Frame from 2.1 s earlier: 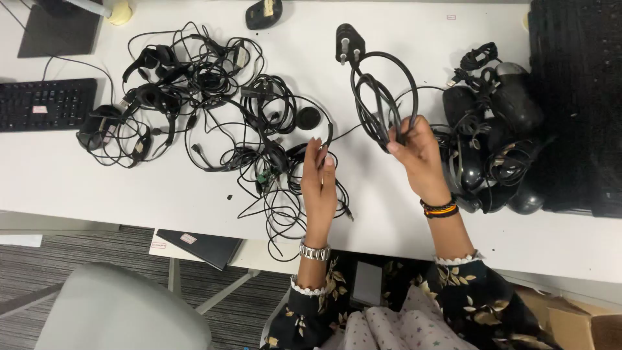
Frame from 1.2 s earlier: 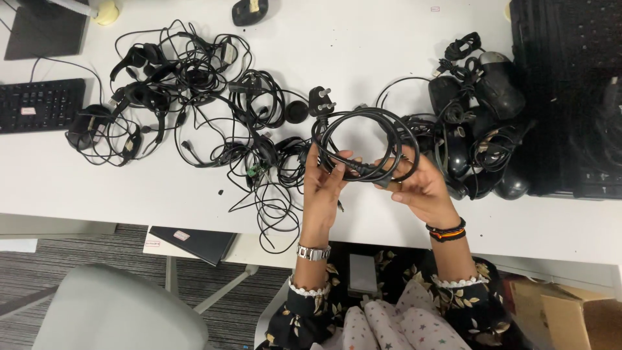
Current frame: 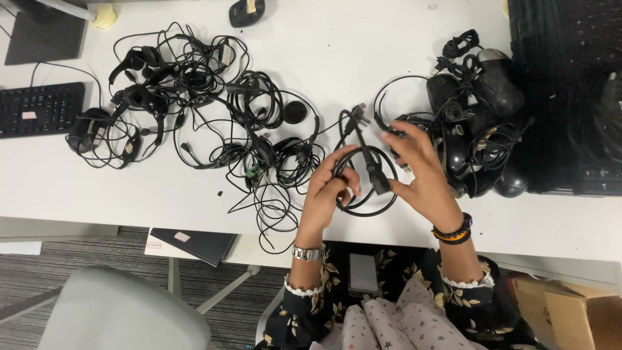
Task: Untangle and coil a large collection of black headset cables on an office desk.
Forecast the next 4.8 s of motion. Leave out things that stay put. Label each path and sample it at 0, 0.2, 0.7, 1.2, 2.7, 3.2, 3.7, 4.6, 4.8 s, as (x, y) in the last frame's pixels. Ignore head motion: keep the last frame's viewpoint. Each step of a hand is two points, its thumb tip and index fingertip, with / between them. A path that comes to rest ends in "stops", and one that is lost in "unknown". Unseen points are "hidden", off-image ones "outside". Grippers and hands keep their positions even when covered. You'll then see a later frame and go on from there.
thick black power cord with three-pin plug: (365, 173) (369, 177) (343, 141) (353, 150) (388, 170) (370, 183) (339, 159) (372, 133) (364, 115)
left hand: (341, 185)/(354, 148) (341, 183)/(367, 167) (328, 184)/(349, 190) (322, 147)/(304, 125) (381, 190)/(382, 163) (365, 188)/(363, 174) (262, 158)/(271, 140) (385, 203)/(368, 196) (373, 165)/(354, 149)
right hand: (385, 180)/(382, 133) (388, 172)/(379, 149) (477, 132)/(491, 122) (441, 161)/(443, 162) (417, 167)/(471, 82) (368, 168)/(356, 145) (395, 159)/(401, 114) (400, 141)/(412, 136) (400, 144)/(412, 139)

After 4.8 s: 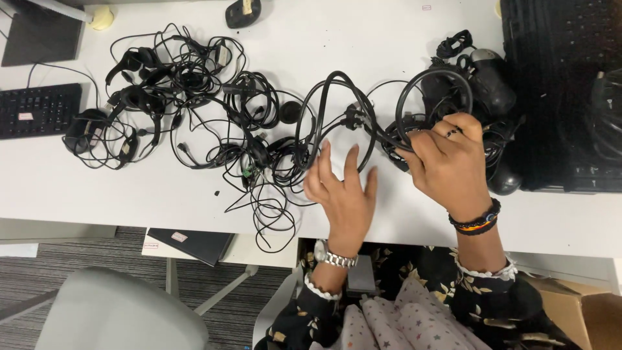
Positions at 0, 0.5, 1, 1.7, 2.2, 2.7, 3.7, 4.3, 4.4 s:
thick black power cord with three-pin plug: (364, 117) (338, 140) (348, 131) (341, 133) (386, 170) (387, 179) (421, 156) (405, 157) (400, 153)
left hand: (373, 166)/(355, 151) (266, 160)/(273, 165) (267, 147)/(250, 131) (387, 196)/(368, 178) (382, 181)/(372, 163) (376, 157)/(376, 142) (405, 190)/(403, 167) (385, 186)/(383, 187) (386, 190)/(378, 184)
right hand: (400, 146)/(412, 141) (405, 183)/(413, 175) (425, 166)/(432, 158) (405, 227)/(390, 220) (417, 210)/(378, 204) (398, 226)/(382, 192) (413, 185)/(434, 130) (383, 169)/(392, 134) (386, 163)/(388, 128)

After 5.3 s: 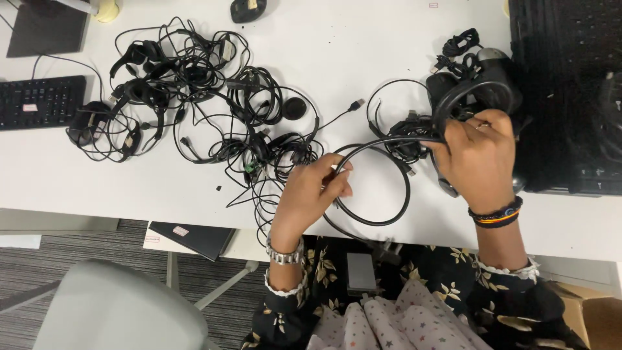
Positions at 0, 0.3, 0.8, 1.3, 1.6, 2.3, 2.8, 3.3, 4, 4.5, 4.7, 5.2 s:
thick black power cord with three-pin plug: (423, 144) (443, 135) (429, 114) (394, 167) (404, 156) (397, 156) (399, 150) (420, 122) (393, 184) (430, 132) (435, 117) (414, 117)
left hand: (343, 174)/(343, 167) (355, 205)/(382, 177) (348, 149)/(365, 133) (325, 111)/(327, 97) (358, 129)/(356, 112) (387, 182)/(388, 170) (357, 185)/(362, 152) (354, 207)/(374, 171) (346, 130)/(325, 128) (386, 165)/(385, 155) (379, 171)/(384, 162) (372, 193)/(368, 159)
right hand: (424, 139)/(449, 132) (442, 127)/(464, 130) (442, 131)/(461, 129) (435, 228)/(419, 223) (453, 199)/(411, 166) (369, 161)/(362, 147) (380, 156)/(395, 141) (403, 142)/(428, 100) (445, 238)/(392, 227) (469, 164)/(426, 94) (416, 147)/(423, 77) (381, 150)/(394, 108)

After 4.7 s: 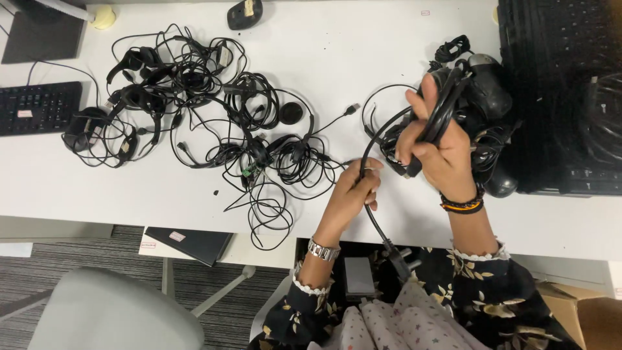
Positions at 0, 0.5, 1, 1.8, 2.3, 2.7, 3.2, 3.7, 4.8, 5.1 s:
thick black power cord with three-pin plug: (428, 122) (407, 122) (388, 137) (390, 179) (384, 163) (369, 155) (406, 176) (387, 158) (370, 166) (363, 161)
left hand: (374, 174)/(378, 166) (368, 197)/(363, 163) (334, 155)/(335, 137) (353, 166)/(357, 131) (371, 161)/(368, 148) (353, 143)/(348, 148) (388, 165)/(378, 154) (358, 163)/(351, 157) (351, 159)/(339, 153) (344, 156)/(335, 145)
right hand: (409, 151)/(414, 83) (376, 154)/(387, 112) (370, 177)/(385, 157) (445, 215)/(407, 221) (419, 177)/(394, 184) (374, 153)/(390, 125) (318, 230)/(330, 225) (337, 207)/(335, 197) (428, 156)/(426, 142) (414, 173)/(420, 146)

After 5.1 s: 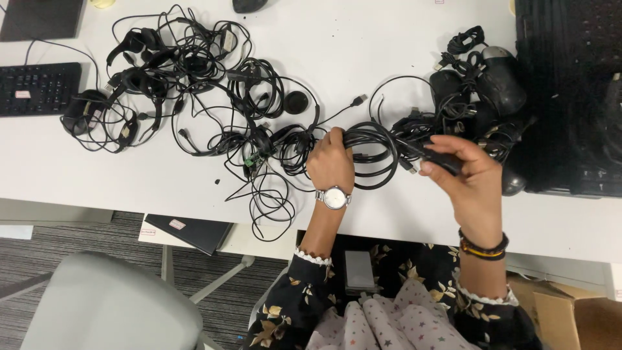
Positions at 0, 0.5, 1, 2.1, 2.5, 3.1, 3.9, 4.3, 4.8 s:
thick black power cord with three-pin plug: (371, 155) (379, 159) (394, 172) (397, 182) (391, 182) (389, 185) (388, 185) (390, 188) (390, 192)
left hand: (351, 149)/(342, 138) (354, 154)/(343, 143) (388, 176)/(375, 176) (379, 176)/(381, 187) (373, 170)/(381, 163) (371, 167)/(368, 163) (369, 161)/(365, 160) (366, 168)/(358, 154) (377, 169)/(374, 181)
right hand: (424, 168)/(432, 141) (390, 170)/(445, 156) (422, 161)/(469, 152) (437, 158)/(427, 132) (423, 161)/(421, 139) (436, 171)/(425, 134) (457, 194)/(419, 132) (413, 190)/(420, 138) (427, 182)/(423, 183)

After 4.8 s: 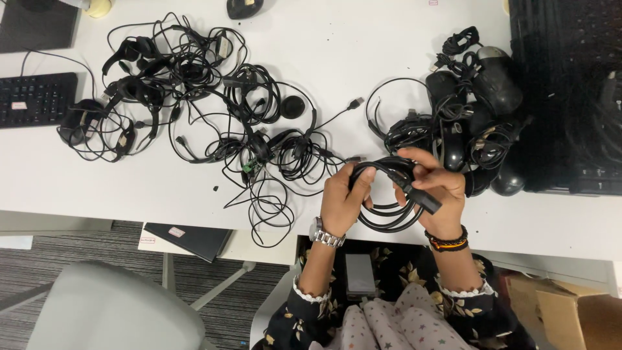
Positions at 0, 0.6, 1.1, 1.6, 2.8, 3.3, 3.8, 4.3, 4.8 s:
thick black power cord with three-pin plug: (387, 192) (374, 184) (379, 191) (379, 189) (386, 185) (396, 180) (382, 179) (381, 181) (376, 177)
left hand: (374, 170)/(371, 182) (352, 160)/(354, 171) (366, 166)/(355, 163) (362, 164)/(349, 161) (364, 165)/(357, 168) (397, 184)/(382, 168) (364, 167)/(368, 164) (365, 163)/(362, 165) (355, 163)/(355, 164)
right hand: (424, 181)/(419, 183) (392, 194)/(386, 178) (457, 184)/(409, 169) (421, 209)/(389, 165) (402, 205)/(425, 172) (409, 173)/(423, 157) (410, 183)/(423, 140) (429, 188)/(413, 140) (402, 182)/(430, 140)

